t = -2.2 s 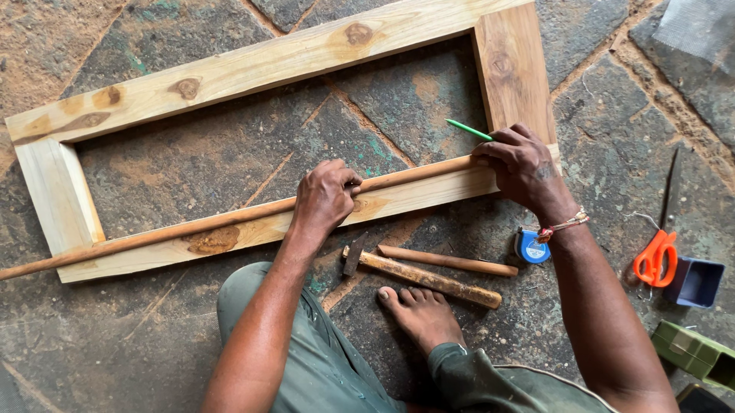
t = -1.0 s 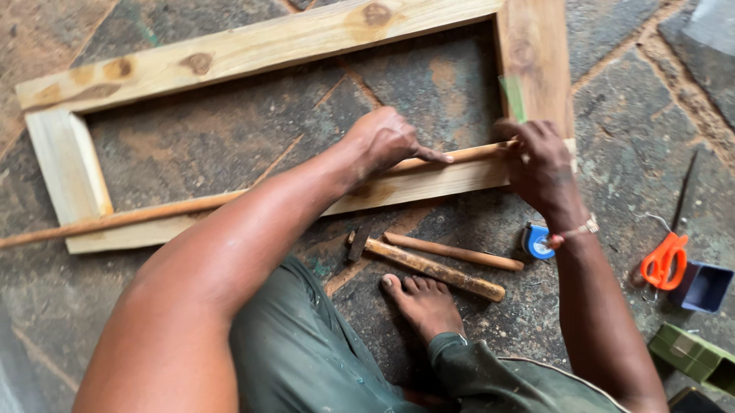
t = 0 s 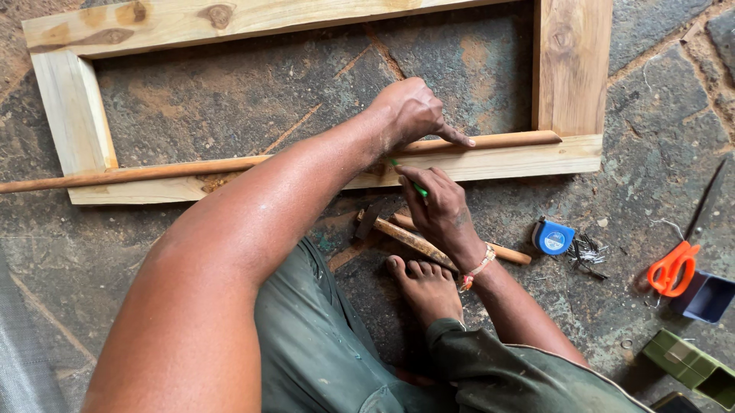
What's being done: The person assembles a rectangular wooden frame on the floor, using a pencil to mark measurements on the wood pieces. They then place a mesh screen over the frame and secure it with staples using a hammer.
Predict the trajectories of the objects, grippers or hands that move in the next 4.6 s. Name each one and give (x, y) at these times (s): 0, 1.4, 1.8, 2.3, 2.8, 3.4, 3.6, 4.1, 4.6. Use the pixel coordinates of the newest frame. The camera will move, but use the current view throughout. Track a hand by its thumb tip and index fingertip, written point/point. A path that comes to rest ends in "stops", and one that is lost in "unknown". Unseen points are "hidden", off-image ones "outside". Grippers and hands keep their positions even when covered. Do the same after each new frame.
long thin wooden strip: (243, 164) (253, 166) (251, 165) (249, 166) (251, 168) (237, 172) (238, 174) (213, 176) (208, 175)
green pencil: (411, 180) (540, 165) (556, 162) (488, 171) (480, 172) (542, 153) (511, 140) stops
left hand: (421, 124)/(466, 143) (415, 127)/(468, 141) (417, 125)/(469, 141) (417, 127)/(463, 140) (418, 126)/(431, 131) (412, 120)/(459, 125) (393, 135)/(401, 126) (287, 169)/(283, 162) (278, 151)/(290, 155)
right hand: (406, 185)/(402, 170) (531, 160)/(530, 155) (547, 158)/(546, 154) (484, 169)/(483, 163) (472, 172)/(475, 170) (502, 154)/(505, 142) (493, 162)/(477, 153) (495, 161)/(477, 158) (500, 162)/(478, 159)

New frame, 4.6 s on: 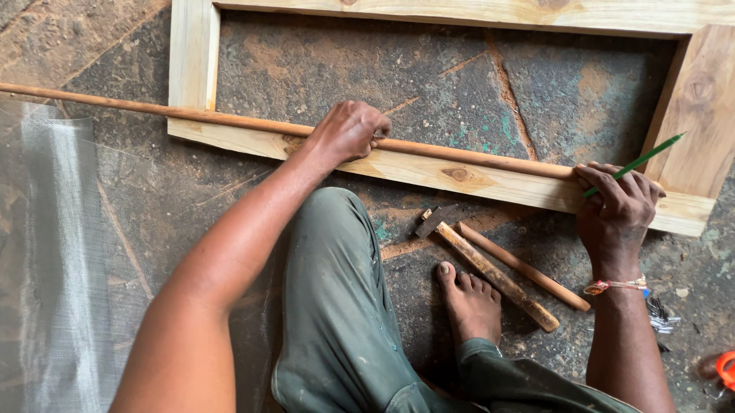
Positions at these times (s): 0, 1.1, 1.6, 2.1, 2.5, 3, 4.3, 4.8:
long thin wooden strip: (301, 131) (289, 128) (275, 125) (278, 126) (285, 129) (282, 128) (306, 146) (358, 156)
green pencil: (634, 164) (630, 160) (634, 159) (529, 181) (388, 179) (452, 180) (521, 145) (630, 165)
left hand: (367, 123)/(377, 130) (395, 122)/(407, 129) (412, 122)/(465, 154) (419, 133)/(460, 159) (429, 139)/(464, 165) (428, 135)/(464, 165) (392, 136)/(424, 119) (461, 171)/(471, 148)
right hand: (606, 189)/(581, 179) (599, 177)/(577, 175) (600, 181)/(581, 177) (519, 182)/(517, 168) (387, 191)/(381, 171) (445, 189)/(448, 174) (520, 200)/(522, 159) (592, 239)/(616, 187)

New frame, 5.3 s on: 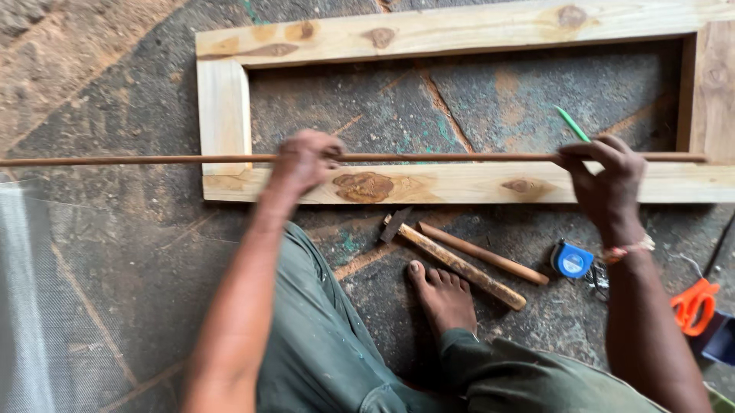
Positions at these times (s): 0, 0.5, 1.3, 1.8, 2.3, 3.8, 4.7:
long thin wooden strip: (350, 158) (218, 172) (190, 174) (188, 173) (188, 171) (200, 163) (183, 167)
green pencil: (575, 127) (438, 132) stops
left hand: (340, 156)/(341, 153) (179, 183)/(181, 171) (169, 187)/(170, 177) (175, 181)/(171, 175) (176, 179)/(172, 174) (268, 171)/(263, 166) (274, 136)/(331, 148)
right hand: (556, 154)/(560, 151) (435, 163)/(435, 150) (434, 158)/(434, 147) (438, 158)/(438, 150) (439, 158)/(438, 151) (436, 153)/(437, 147) (436, 159)/(437, 153)

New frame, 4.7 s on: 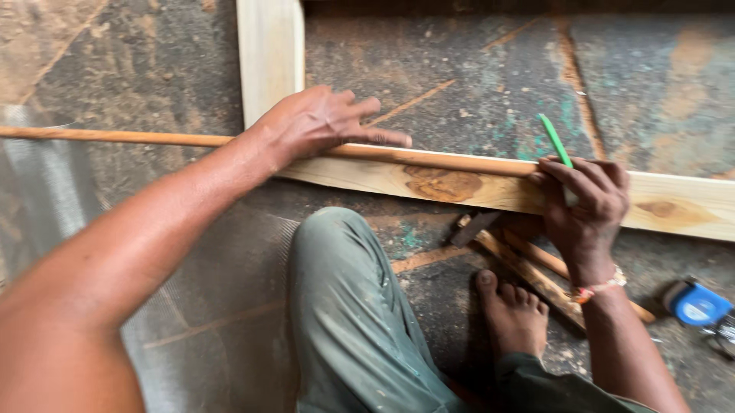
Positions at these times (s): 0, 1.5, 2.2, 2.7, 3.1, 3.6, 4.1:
long thin wooden strip: (224, 141) (237, 152) (267, 112) (285, 129) (247, 138) (244, 91) (203, 87)
green pencil: (557, 142) (552, 157) (627, 140) (625, 138) (582, 170) (556, 144) (552, 110)
left hand: (336, 107)/(407, 136) (365, 142)/(423, 170) (418, 137)/(439, 104) (383, 108)/(365, 85) (322, 117)/(306, 125) (362, 103)/(361, 107) (329, 86)/(332, 89)
right hand: (542, 175)/(546, 169) (529, 184)/(540, 173) (603, 174)/(611, 170) (593, 172)/(598, 165) (571, 172)/(583, 162) (528, 158)/(543, 143) (532, 141)/(539, 129)

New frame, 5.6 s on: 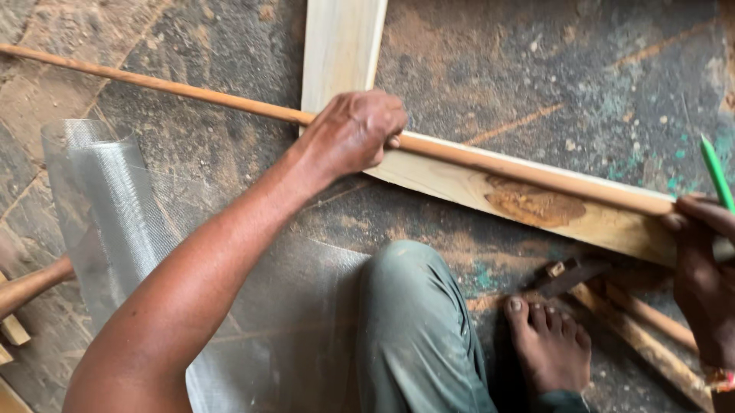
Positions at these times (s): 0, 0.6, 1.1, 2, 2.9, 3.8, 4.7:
long thin wooden strip: (304, 118) (302, 109) (287, 120) (303, 114) (305, 97) (313, 102) (322, 110)
green pencil: (718, 176) (721, 176) (687, 193) (733, 178) hidden (375, 163) (433, 188)
left hand: (383, 111)/(382, 131) (386, 131)/(379, 125) (361, 128)/(358, 138) (419, 124)/(475, 153) (442, 129)/(487, 155) (445, 155)/(474, 149) (465, 160)/(424, 122)
right hand: (685, 218)/(683, 213) (689, 230)/(688, 223) (651, 221)/(661, 218) (638, 269)/(638, 242) (384, 177)/(359, 150) (380, 184)/(367, 167) (432, 199)/(424, 185)

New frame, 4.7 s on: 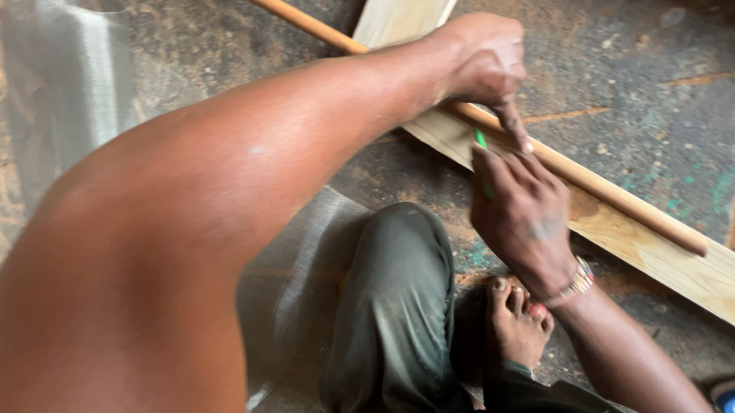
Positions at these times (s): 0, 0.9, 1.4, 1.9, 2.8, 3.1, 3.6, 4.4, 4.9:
long thin wooden strip: (358, 49) (329, 57) (336, 62) (342, 59) outside outside outside outside outside
green pencil: (483, 158) (653, 260) (645, 258) outside outside outside outside outside outside
left hand: (497, 138)/(461, 90) (446, 111)/(469, 122) (449, 94)/(489, 137) (450, 82)/(505, 142) outside outside outside outside outside
right hand: (479, 169)/(477, 153) (635, 247)/(640, 234) (633, 249)/(637, 238) outside outside outside outside outside outside

